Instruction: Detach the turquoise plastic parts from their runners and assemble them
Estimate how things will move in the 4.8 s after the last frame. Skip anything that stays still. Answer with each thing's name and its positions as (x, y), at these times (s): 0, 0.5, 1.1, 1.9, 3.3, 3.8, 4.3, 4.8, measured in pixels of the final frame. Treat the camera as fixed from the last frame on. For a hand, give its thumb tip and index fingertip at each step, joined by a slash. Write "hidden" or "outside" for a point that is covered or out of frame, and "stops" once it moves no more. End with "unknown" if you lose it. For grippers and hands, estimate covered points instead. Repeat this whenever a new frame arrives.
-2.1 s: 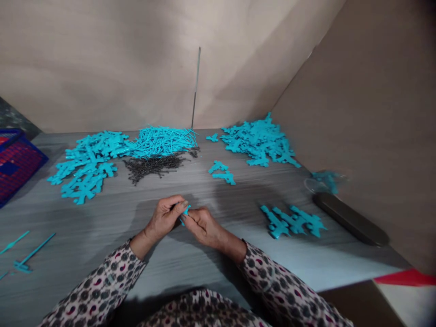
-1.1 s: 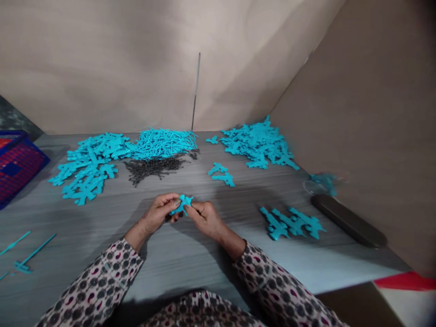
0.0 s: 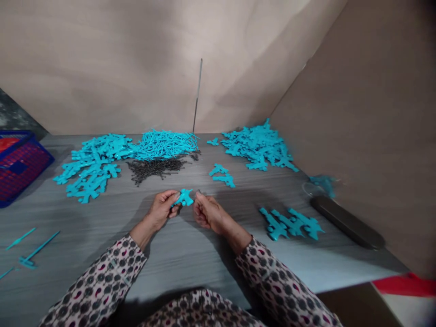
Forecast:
turquoise toy gun: (184, 198) (188, 196) (187, 200) (194, 207) (196, 208) (196, 211) (196, 210) (196, 216)
left hand: (184, 195)/(182, 199) (188, 194)/(185, 196) (185, 203)/(188, 199) (188, 210)/(189, 208) (190, 213)/(192, 212) (186, 214)/(189, 215) (188, 209)/(188, 213) (184, 215)/(185, 221)
right hand: (195, 190)/(199, 212) (190, 197)/(202, 210) (199, 203)/(203, 198) (194, 208)/(194, 209) (195, 211)/(195, 211) (191, 215)/(192, 215) (190, 212)/(193, 215) (188, 220)/(192, 236)

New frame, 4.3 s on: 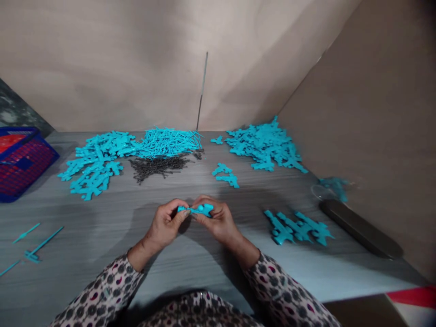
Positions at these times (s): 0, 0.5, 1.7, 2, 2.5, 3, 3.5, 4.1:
turquoise toy gun: (197, 211) (197, 218) (196, 218) (194, 222) (192, 227) (195, 216) stops
left hand: (189, 210)/(188, 213) (185, 217)/(185, 222) (182, 204)/(176, 222) (181, 204)/(175, 224) (185, 201)/(176, 220) (184, 216)/(190, 213) (186, 219)/(190, 219) (185, 218)/(186, 213)
right hand: (191, 214)/(194, 216) (188, 221)/(192, 238) (185, 220)/(190, 234) (184, 223)/(185, 233) (186, 229)/(182, 232) (192, 219)/(190, 216) (192, 220)/(191, 222) (192, 220)/(192, 218)

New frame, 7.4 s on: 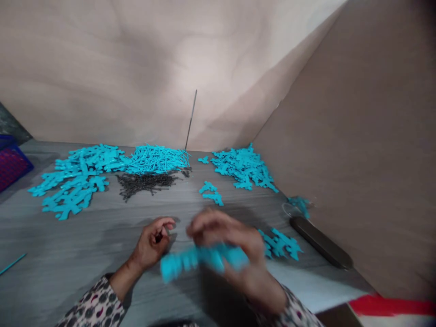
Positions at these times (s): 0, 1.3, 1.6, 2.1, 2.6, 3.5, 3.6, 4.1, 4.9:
turquoise toy gun: (204, 261) (175, 227) (174, 227) (173, 228) (177, 231) (178, 229) (176, 227) stops
left hand: (172, 235)/(174, 226) (170, 229)/(171, 227) (172, 228)/(169, 226) (173, 229)/(168, 223) (176, 236)/(172, 227) (174, 229)/(170, 227) (173, 227)/(168, 223) (170, 225)/(166, 219) (167, 221)/(165, 219)
right hand: (204, 259)/(195, 256) (177, 229)/(174, 229) (182, 228)/(177, 229) (183, 229)/(179, 235) (177, 234)/(173, 235) (175, 233)/(176, 228) (175, 234)/(177, 224) (182, 225)/(179, 229) (186, 228)/(183, 212)

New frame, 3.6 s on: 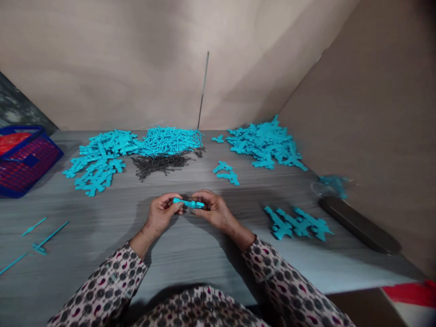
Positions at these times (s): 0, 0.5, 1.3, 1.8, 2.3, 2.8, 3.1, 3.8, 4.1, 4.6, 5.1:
turquoise toy gun half shell: (229, 177) (229, 177) (229, 177) (229, 177) (229, 177) (229, 177) (226, 175) (212, 186) (202, 191) (185, 191) (185, 191)
turquoise toy gun half shell: hidden hidden hidden hidden hidden hidden (96, 182) (164, 180) stops
left hand: (186, 204)/(182, 200) (184, 201)/(179, 196) (180, 198)/(178, 196) (181, 195)/(177, 204) (79, 203)/(74, 194) (67, 210)/(52, 207) (103, 184)/(91, 179) (162, 187)/(156, 177) (162, 187)/(162, 175) (159, 183)/(160, 175) (156, 183)/(161, 178)
right hand: (189, 210)/(190, 201) (195, 202)/(192, 205) (199, 204)/(196, 191) (191, 209)/(188, 207) (200, 207)/(198, 203) (225, 184)/(222, 183) (236, 175)/(235, 169) (212, 189)/(212, 179) (209, 186)/(204, 186) (200, 167)/(194, 166) (199, 156)/(198, 156)

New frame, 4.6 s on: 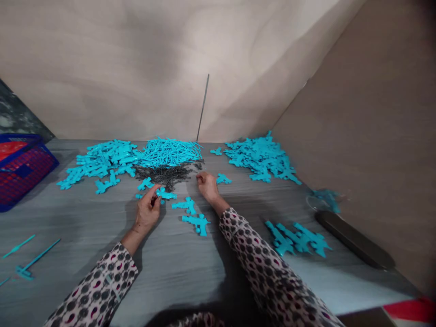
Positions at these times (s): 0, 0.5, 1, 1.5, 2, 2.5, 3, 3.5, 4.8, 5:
turquoise toy gun half shell: (165, 194) (164, 194) (163, 194) (151, 199) stops
thin turquoise plastic rod: hidden hidden hidden hidden hidden hidden hidden (200, 148) (200, 197) (200, 197)
small dark metal spring: hidden hidden hidden hidden (202, 170) (183, 182) (181, 189) hidden (185, 194) (186, 195)
left hand: (160, 197)/(160, 187) (157, 196)/(162, 191) (160, 196)/(161, 190) (178, 193)/(180, 189) (177, 190)/(179, 186) (177, 189)/(179, 186) (178, 190)/(180, 191) (178, 190)/(181, 191) (181, 193)/(183, 197) (183, 195)/(184, 200)
right hand: (200, 179)/(194, 179) (198, 169)/(198, 168) (201, 170)/(197, 167) unknown

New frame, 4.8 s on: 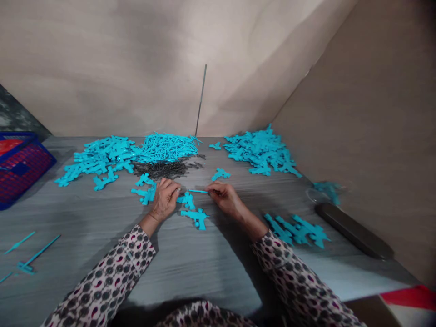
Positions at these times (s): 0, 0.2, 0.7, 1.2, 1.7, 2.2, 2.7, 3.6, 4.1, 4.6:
thin turquoise plastic rod: (198, 192) (199, 191) (199, 192) (196, 192) (195, 195) (190, 189) (193, 193) (197, 200) (196, 201) (184, 197)
small dark metal spring: (184, 189) (185, 189) (185, 190) (186, 190) (190, 193) (193, 193) (193, 196) (194, 200) (193, 201) (181, 197)
left hand: (180, 188)/(182, 192) (181, 189)/(183, 194) (181, 189)/(183, 194) (182, 189)/(184, 195) (188, 192)/(187, 194) (197, 194)/(192, 198) (188, 203)/(188, 208) (189, 200)/(191, 208) (186, 203)/(189, 209) (169, 203)/(176, 197)
right hand: (209, 192)/(203, 194) (209, 192)/(204, 194) (209, 193)/(204, 195) (209, 193)/(203, 196) (201, 198)/(200, 199) (196, 199)/(196, 197) (210, 196)/(205, 192) (207, 200)/(205, 207) (203, 203)/(198, 206) (196, 197)/(193, 202)

